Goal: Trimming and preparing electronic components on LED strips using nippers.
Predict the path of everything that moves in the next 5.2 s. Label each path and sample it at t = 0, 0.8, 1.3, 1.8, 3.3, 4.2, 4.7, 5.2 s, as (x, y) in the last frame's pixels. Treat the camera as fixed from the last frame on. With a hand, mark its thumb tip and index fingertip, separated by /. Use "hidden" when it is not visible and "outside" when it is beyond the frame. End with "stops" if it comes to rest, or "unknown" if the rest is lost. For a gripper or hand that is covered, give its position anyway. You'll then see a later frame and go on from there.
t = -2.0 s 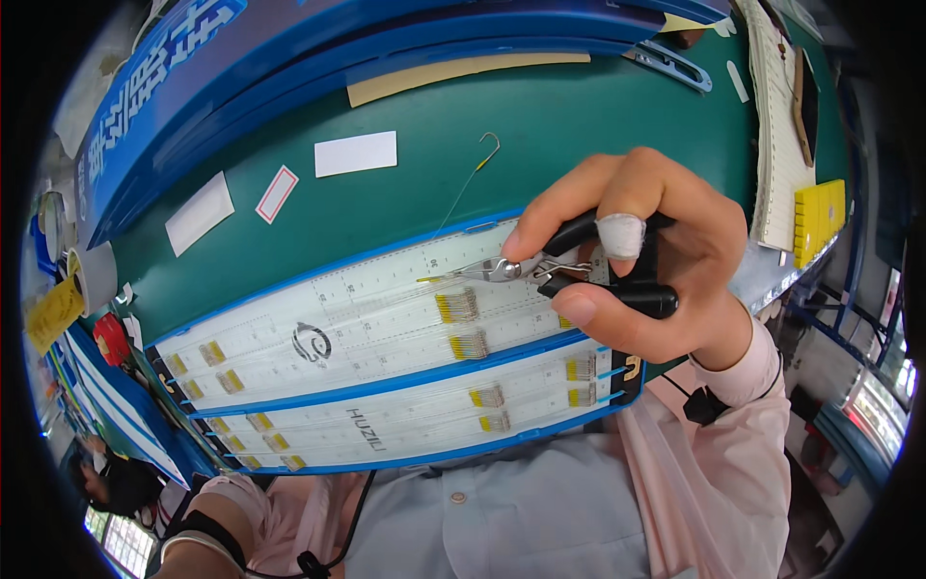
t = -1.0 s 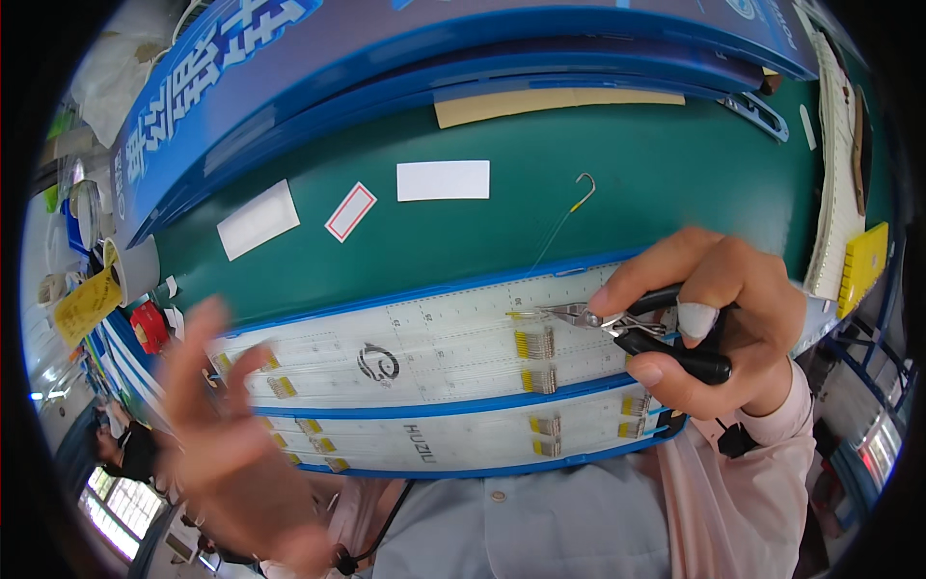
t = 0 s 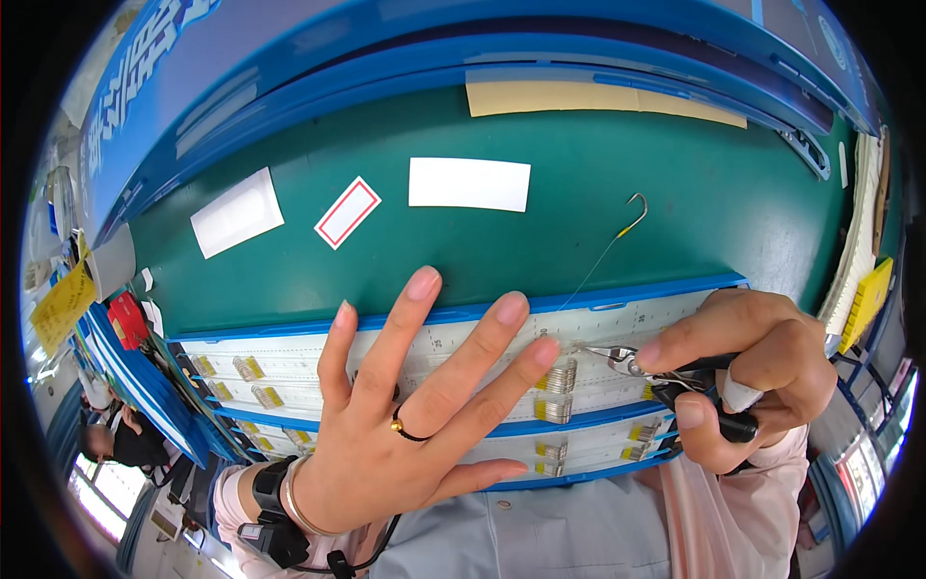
black-handled nippers: (680, 379) (680, 379) (674, 380) (681, 375) (671, 367) (672, 376) (691, 366) (791, 336)
right hand: (677, 398)/(733, 389) (666, 404)/(731, 385) (667, 400)/(725, 394) (684, 389)/(736, 391) (670, 391)/(735, 380) (665, 409)/(735, 391) (687, 407)/(767, 360) (815, 357)/(841, 319)

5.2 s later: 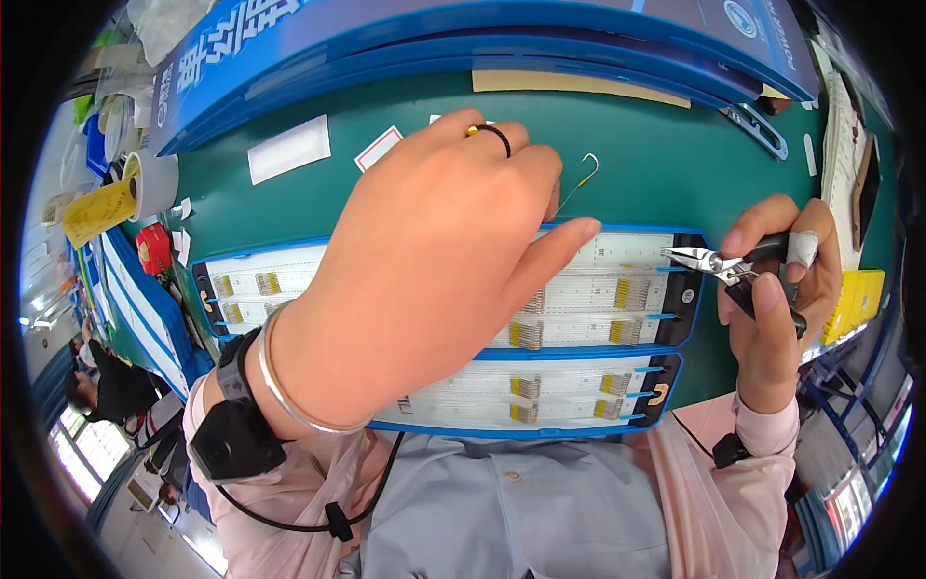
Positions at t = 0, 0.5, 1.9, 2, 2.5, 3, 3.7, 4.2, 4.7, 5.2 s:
black-handled nippers: (744, 272) (752, 260) (727, 278) (731, 278) (718, 290) (723, 293) stops
fishhook with yellow binding: (590, 171) (602, 197) (643, 266) (645, 264) (641, 271) (645, 272) (637, 270) (639, 267) stops
left hand: (543, 225)/(526, 208) (562, 226)/(553, 208) (584, 268)/(609, 252) (588, 301)/(623, 244) (571, 404)/(590, 280) (568, 393)/(593, 293) (568, 388)/(576, 290) (566, 382)/(572, 289) (562, 383)/(587, 288) unknown
right hand: (765, 282)/(797, 263) (771, 262)/(793, 247) (750, 286)/(768, 261) (749, 286)/(768, 264) (716, 312)/(759, 289) (724, 302)/(766, 295) (715, 314)/(766, 296) (715, 316)/(766, 293) (717, 322)/(767, 299) (729, 302)/(773, 290)

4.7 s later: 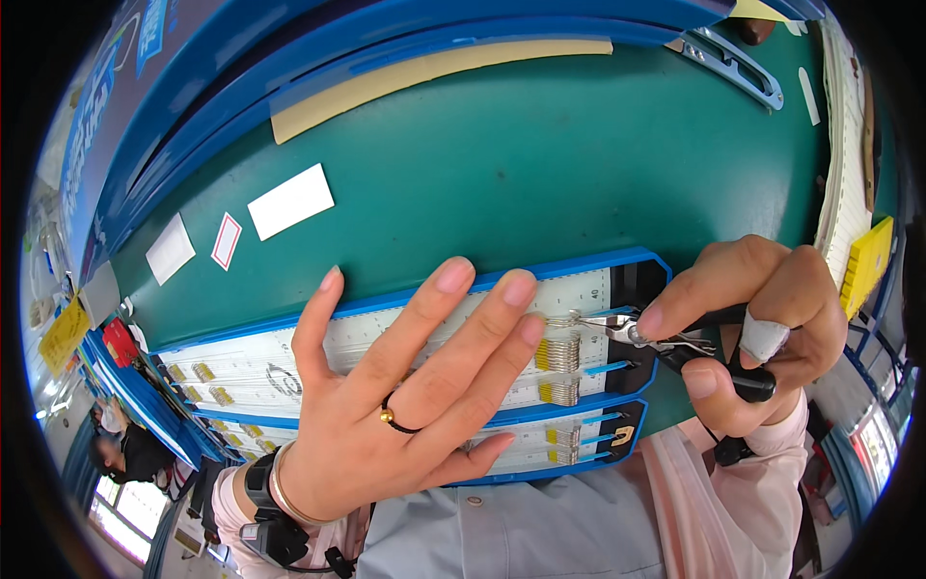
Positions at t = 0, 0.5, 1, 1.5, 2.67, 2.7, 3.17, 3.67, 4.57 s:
black-handled nippers: (686, 340) (691, 337) (682, 339) (685, 335) (711, 318) (709, 318) (718, 314) (554, 443) (556, 397)
right hand: (677, 379)/(757, 337) (694, 356)/(766, 324) (677, 370)/(759, 328) (689, 361)/(762, 329) (736, 327)/(797, 284) (730, 324)/(791, 284) (756, 337)/(788, 272) (541, 553)/(702, 419) (535, 499)/(667, 404)

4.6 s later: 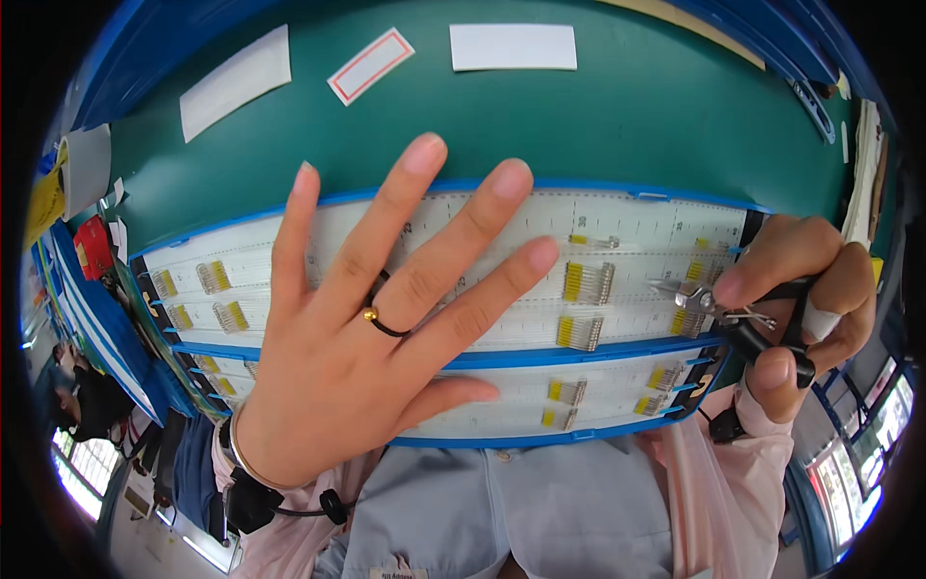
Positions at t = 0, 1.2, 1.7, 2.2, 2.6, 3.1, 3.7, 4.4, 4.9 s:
black-handled nippers: (738, 311) (880, 278) (822, 329) (820, 313) (813, 335) (824, 323) (828, 283) (828, 473) hidden
yellow line winder board: (865, 292) (865, 292) (865, 292) (865, 292) (865, 292) (865, 292) (850, 253) (869, 287) (862, 271)
left hand: (495, 397)/(514, 261) (476, 364)/(519, 240) (470, 432)/(510, 302) unknown
right hand: (758, 393)/(802, 321) (877, 292)/(905, 269) (829, 311)/(841, 310) (825, 306)/(834, 309) (817, 321)/(828, 326) (828, 315)/(840, 316) (825, 287)/(827, 288) (858, 451)/(861, 440) unknown

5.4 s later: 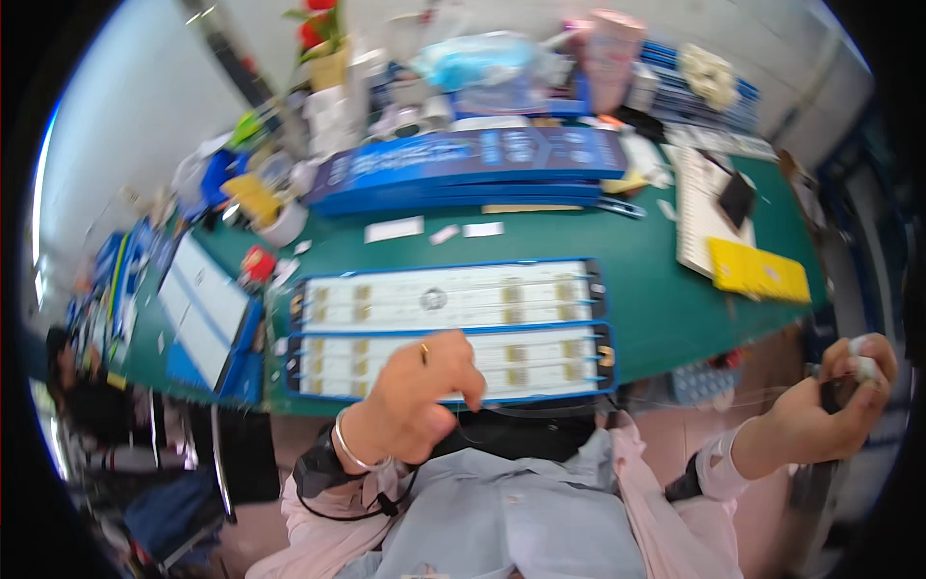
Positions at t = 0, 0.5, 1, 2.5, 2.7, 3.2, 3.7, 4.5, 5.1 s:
black-handled nippers: (839, 391) (699, 420) (451, 409) (435, 336) (511, 278) (588, 228) (613, 258) (542, 251) (547, 253)
plain white label: (483, 229) (483, 229) (483, 229) (483, 229) (483, 229) (483, 229) (483, 229) (479, 229) (479, 188)
left hand: (458, 418)/(472, 400) (309, 354)/(311, 351) (289, 318)/(284, 308) (307, 296)/(296, 285) (350, 280)/(337, 257) (475, 267)/(472, 245) (477, 268)/(468, 239) (474, 272)/(465, 245) (439, 204)/(421, 208)
right hand: (869, 380)/(848, 370) (547, 508)/(568, 512) (447, 453)/(422, 473) (435, 353)/(437, 336) (494, 282)/(485, 272) (571, 235)/(576, 211) (608, 245)/(625, 239) (535, 276)/(568, 241) (539, 266)/(568, 245)

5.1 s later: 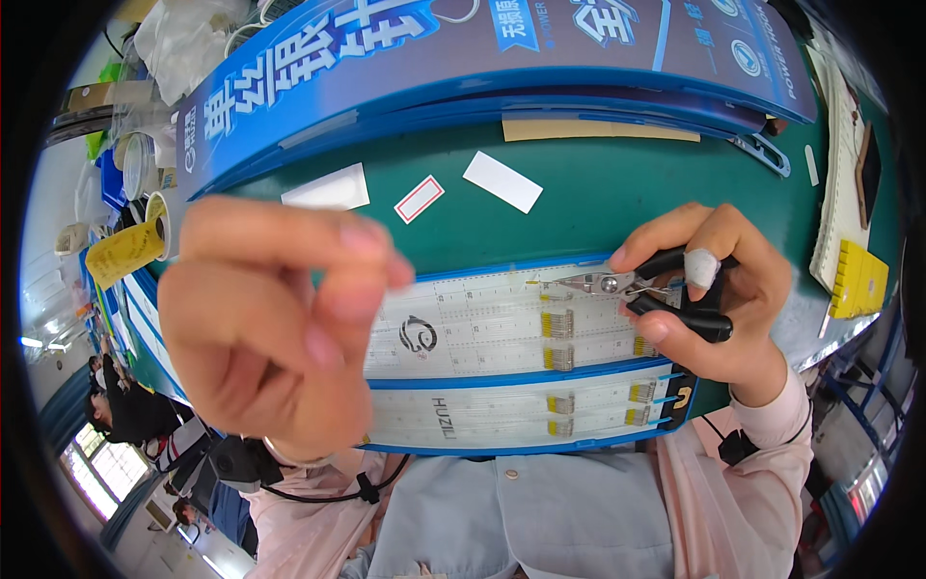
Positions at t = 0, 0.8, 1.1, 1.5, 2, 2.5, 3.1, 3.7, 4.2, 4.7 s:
black-handled nippers: (651, 288) (648, 308) (646, 309) (638, 308) (639, 307) (646, 307) (641, 308) (649, 314) (658, 313) (657, 316)
fishing line with two hooks: (541, 282) (560, 297) (561, 299) (552, 297) (552, 296) (551, 296) (550, 296) (553, 297) stops
left hand: (370, 307)/(319, 357) (520, 419)/(526, 314) (519, 420)/(526, 318) (513, 401)/(517, 309) (513, 396)/(514, 309) (514, 395)/(514, 305) (468, 365)/(425, 307) (387, 317)/(350, 306) (273, 263)/(269, 253) (229, 256)/(211, 253)
right hand: (630, 321)/(696, 283) (643, 321)/(691, 307) (648, 318)/(692, 311) (637, 323)/(684, 312) (639, 325)/(685, 313) (648, 320)/(695, 301) (639, 329)/(692, 309) (639, 336)/(700, 310) stops

